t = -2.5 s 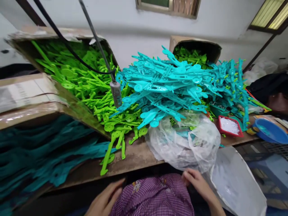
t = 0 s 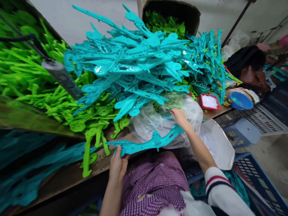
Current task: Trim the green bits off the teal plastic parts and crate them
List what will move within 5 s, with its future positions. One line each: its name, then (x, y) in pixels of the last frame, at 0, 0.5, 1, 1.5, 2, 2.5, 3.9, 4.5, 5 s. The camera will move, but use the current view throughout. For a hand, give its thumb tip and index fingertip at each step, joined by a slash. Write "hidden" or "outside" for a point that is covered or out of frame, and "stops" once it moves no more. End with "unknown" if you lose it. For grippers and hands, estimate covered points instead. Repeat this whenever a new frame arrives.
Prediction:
long teal plastic bow part: (156, 140) (152, 139) (149, 141) (150, 139) (149, 141) (149, 139) (150, 144) (149, 142) (148, 142)
left hand: (121, 148)/(123, 147) (123, 145)/(104, 144) (171, 138)/(172, 131) (171, 138)/(172, 133) (171, 137)/(172, 133) (171, 138)/(172, 133) (148, 152)/(149, 148) (146, 151)/(148, 144) (145, 151)/(148, 146)
right hand: (171, 114)/(169, 114) (168, 109)/(168, 108) (175, 119)/(174, 117) (176, 124)/(176, 125) (173, 126)/(173, 127) (173, 126)/(174, 128) (118, 142)/(117, 142) (116, 146)/(117, 146) (113, 150)/(110, 140)

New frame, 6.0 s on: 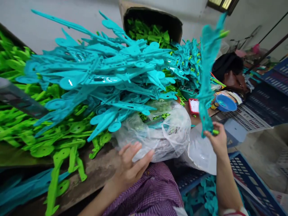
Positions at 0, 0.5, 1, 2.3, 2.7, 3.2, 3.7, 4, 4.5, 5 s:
long teal plastic bow part: hidden hidden hidden (137, 114) (153, 157) (140, 150) (140, 153) (139, 153) (135, 157) (135, 157)

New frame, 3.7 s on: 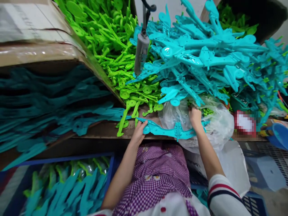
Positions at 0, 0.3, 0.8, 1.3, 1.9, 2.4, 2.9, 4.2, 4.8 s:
long teal plastic bow part: (177, 131) (177, 131) (175, 133) (176, 132) (176, 132) (176, 133) (170, 140) (173, 130) (167, 130)
left hand: (148, 121)/(148, 119) (146, 121)/(145, 117) (138, 119)/(143, 118) (139, 119)/(144, 119) (140, 119)/(145, 120) (141, 118)/(140, 117) (140, 118)/(136, 115) (190, 144)/(195, 137) (182, 138)/(186, 135)
right hand: (191, 108)/(189, 108) (158, 126)/(156, 123) (148, 124)/(147, 123) (148, 123)/(148, 123) (146, 126)/(144, 125) (203, 123)/(202, 118) (213, 128)/(212, 128) (211, 127)/(209, 127) (202, 126)/(201, 128)

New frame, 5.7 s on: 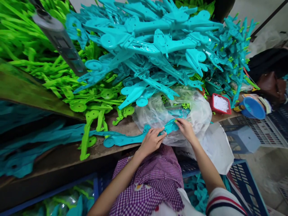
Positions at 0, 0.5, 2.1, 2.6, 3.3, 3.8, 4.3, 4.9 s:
long teal plastic bow part: (145, 134) (145, 135) outside (280, 52) (245, 31) hidden hidden hidden
long teal plastic bow part: (162, 42) (162, 42) (162, 42) (162, 42) (162, 42) (162, 42) (161, 40) outside
left hand: (162, 138)/(168, 134) (162, 138)/(167, 134) (164, 165)/(175, 164) (163, 150)/(172, 144) (156, 146)/(163, 138) (136, 116)/(137, 108) (135, 112)/(136, 105) (145, 129)/(149, 121)
right hand: (176, 122)/(174, 120) (176, 123)/(173, 121) (264, 120)/(255, 120) unknown

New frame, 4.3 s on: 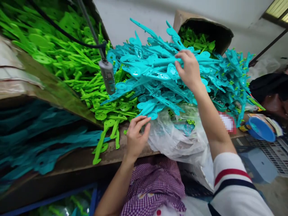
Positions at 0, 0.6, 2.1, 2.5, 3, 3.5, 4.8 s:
long teal plastic bow part: (173, 71) (156, 37) (161, 145) stops
left hand: (149, 125)/(150, 119) (155, 140)/(159, 133) (136, 155)/(129, 145) (138, 153)/(129, 144) (138, 153)/(129, 144) (140, 154)/(131, 145) (141, 154)/(132, 145)
right hand: (173, 65)/(173, 60) (171, 43)/(175, 45) (178, 124)/(177, 122) (128, 150)/(127, 148) (130, 152)/(129, 151) (131, 155)/(129, 156) (134, 154)/(131, 155)

